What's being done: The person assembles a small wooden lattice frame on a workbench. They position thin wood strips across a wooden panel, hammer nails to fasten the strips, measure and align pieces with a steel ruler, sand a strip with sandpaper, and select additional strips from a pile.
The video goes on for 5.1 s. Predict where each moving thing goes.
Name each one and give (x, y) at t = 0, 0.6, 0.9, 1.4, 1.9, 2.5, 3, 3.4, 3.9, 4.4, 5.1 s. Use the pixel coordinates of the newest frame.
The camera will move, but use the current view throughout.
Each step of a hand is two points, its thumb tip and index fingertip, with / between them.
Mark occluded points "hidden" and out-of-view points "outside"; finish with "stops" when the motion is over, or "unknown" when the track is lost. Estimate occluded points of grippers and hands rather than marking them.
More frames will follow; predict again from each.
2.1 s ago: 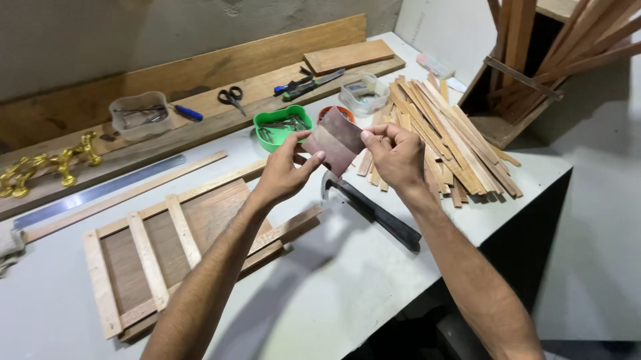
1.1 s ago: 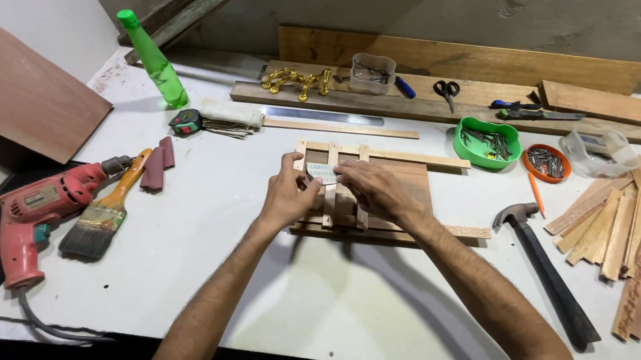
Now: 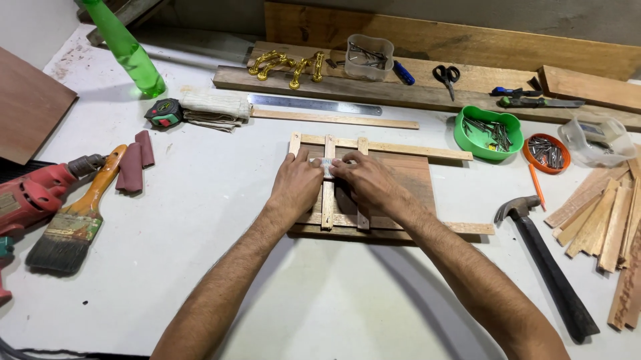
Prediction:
piece of sandpaper: (327, 167) (327, 172) (328, 155) (327, 153) (324, 191) (327, 151) (333, 151) (374, 136) (439, 126) (449, 135) (553, 171)
left hand: (310, 180)/(311, 173) (313, 188)/(325, 176) (317, 170)/(321, 164) (316, 166)/(324, 160) (311, 209)/(321, 196) (319, 166)/(323, 159) (330, 162)/(325, 157) (354, 122)/(351, 123) (426, 111)/(421, 109) (429, 125)/(426, 124) (537, 160)/(527, 158)
right hand: (353, 183)/(332, 168) (360, 213)/(335, 175) (354, 175)/(332, 154) (354, 171)/(331, 153) (342, 205)/(332, 195) (354, 169)/(336, 153) (357, 157)/(341, 149) (403, 134)/(397, 114) (457, 130)/(445, 111) (469, 137)/(465, 139) (574, 169)/(571, 173)

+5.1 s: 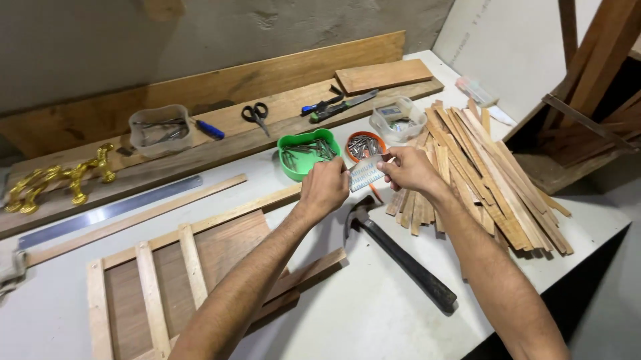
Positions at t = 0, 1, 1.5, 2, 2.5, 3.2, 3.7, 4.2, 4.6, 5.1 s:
piece of sandpaper: (367, 173) (381, 175) stops
wooden lattice frame: (196, 279) (196, 279) (196, 279) (196, 279) (196, 279) (208, 268) (207, 269) (211, 267) (218, 263) (220, 263)
left hand: (348, 173)/(341, 173) (383, 160)/(374, 151) (351, 161)/(352, 148) (231, 203)/(227, 188) (193, 291)/(180, 255) (191, 295)/(183, 264) (206, 295)/(188, 257) (209, 297)/(190, 257) (211, 303)/(188, 261) (210, 311)/(188, 263)
right hand: (379, 165)/(380, 168) (417, 154)/(426, 143) (406, 161)/(414, 154) (282, 199)/(288, 191) (209, 292)/(195, 250) (217, 297)/(196, 252) (218, 299)/(192, 255) (221, 298)/(195, 255) (229, 216)/(223, 209) (231, 217)/(223, 208)

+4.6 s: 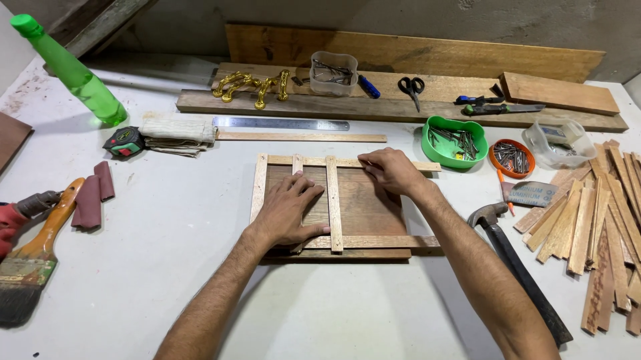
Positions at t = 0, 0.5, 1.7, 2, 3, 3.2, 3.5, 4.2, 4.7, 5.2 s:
claw hammer with black handle: (520, 272) (520, 272) (520, 272) (520, 272) (520, 272) (520, 272) (520, 272) (506, 268) (523, 233) (410, 203)
small metal nail: hidden hidden hidden hidden hidden hidden (538, 152) (520, 183) (451, 163) (307, 153)
left hand: (330, 232)/(319, 189) (326, 238)/(319, 191) (436, 163)/(434, 147) (491, 164)/(492, 149) (509, 155)/(511, 147) (514, 155)/(517, 145) (546, 153)/(542, 143) (521, 189)/(518, 183) (450, 170)/(451, 158) (307, 155)/(306, 151)
right hand: (363, 167)/(359, 159) (365, 168)/(359, 158) (534, 208)/(536, 193) (554, 174)/(559, 174) (530, 156)/(525, 159) (535, 152)/(535, 162) (549, 154)/(535, 161) (481, 245)/(502, 239) (515, 185)/(503, 198) (384, 169)/(393, 182)

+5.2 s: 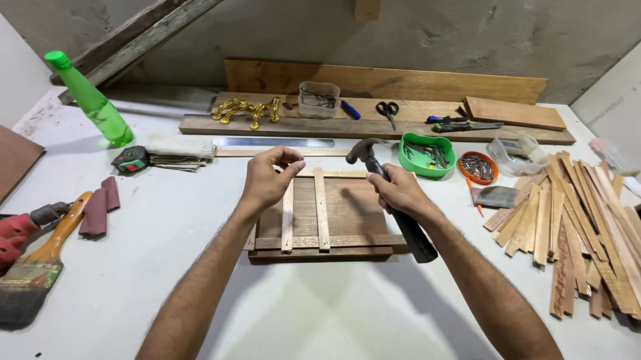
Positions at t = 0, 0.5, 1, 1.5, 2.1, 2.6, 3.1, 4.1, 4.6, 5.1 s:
claw hammer with black handle: (393, 201) (373, 194) (369, 190) (368, 188) (358, 188) (351, 185) (352, 188) (353, 186) (355, 189) (350, 186)
small metal nail: (302, 161) (307, 161) (317, 165) (317, 170) stops
left hand: (303, 163)/(302, 160) (305, 162)/(305, 161) (315, 166)/(317, 162) (316, 170)/(315, 168) (314, 170)/(308, 161) (316, 171)/(309, 163) (315, 172)/(308, 164) (321, 186)/(311, 169) stops
right hand: (369, 174)/(377, 185) (348, 177)/(359, 186) (346, 174)/(357, 183) (346, 173)/(354, 183) (339, 176)/(345, 183) stops

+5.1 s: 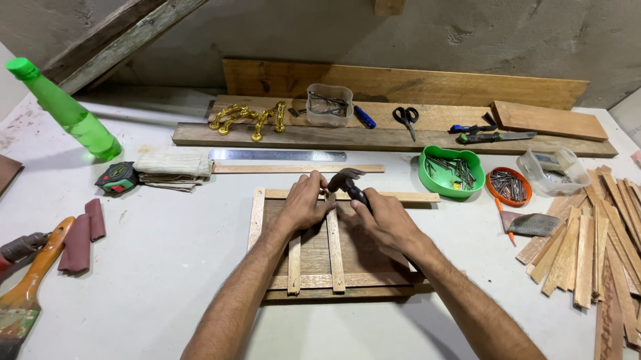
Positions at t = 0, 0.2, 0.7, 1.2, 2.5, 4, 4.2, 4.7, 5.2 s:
claw hammer with black handle: (373, 216) (392, 213) (479, 240) (575, 324) (580, 333) stops
wooden lattice frame: (339, 239) (339, 239) (339, 239) (339, 239) (339, 239) (330, 216) (329, 215) (330, 216) (328, 223)
left hand: (336, 206)/(324, 186) (336, 205)/(324, 187) (379, 204)/(379, 179) (514, 281)/(538, 258) (281, 206)/(253, 193) (319, 235)/(314, 205) (319, 235)/(312, 205) (319, 237)/(313, 206) (332, 213)/(322, 185)
right hand: (356, 202)/(363, 207) (369, 196)/(378, 202) (466, 237)/(472, 235) (547, 302)/(556, 293) (393, 236)/(412, 227) (337, 262)/(333, 239) (337, 261)/(334, 239) (338, 262)/(334, 240) (391, 238)/(393, 224)

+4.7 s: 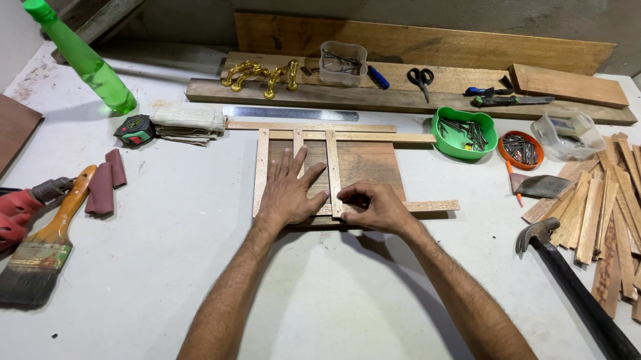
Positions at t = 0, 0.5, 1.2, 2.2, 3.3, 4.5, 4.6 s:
claw hammer with black handle: (577, 288) (577, 288) (569, 288) (475, 218) (376, 139) (483, 215) (496, 222)
wooden lattice frame: (339, 172) (336, 178) (336, 178) (336, 178) (325, 176) (332, 183) (332, 183)
left hand: (326, 194)/(321, 165) (340, 171)/(331, 144) (522, 242)/(529, 214) (447, 165)/(455, 144) (323, 174)/(321, 163) (404, 175)/(395, 166) (439, 191)/(434, 179)
right hand: (344, 217)/(341, 197) (397, 194)/(399, 181) (547, 277)/(562, 257) (449, 200)/(456, 181) (357, 120)/(358, 113) (473, 207)/(481, 204) (488, 216)/(496, 213)

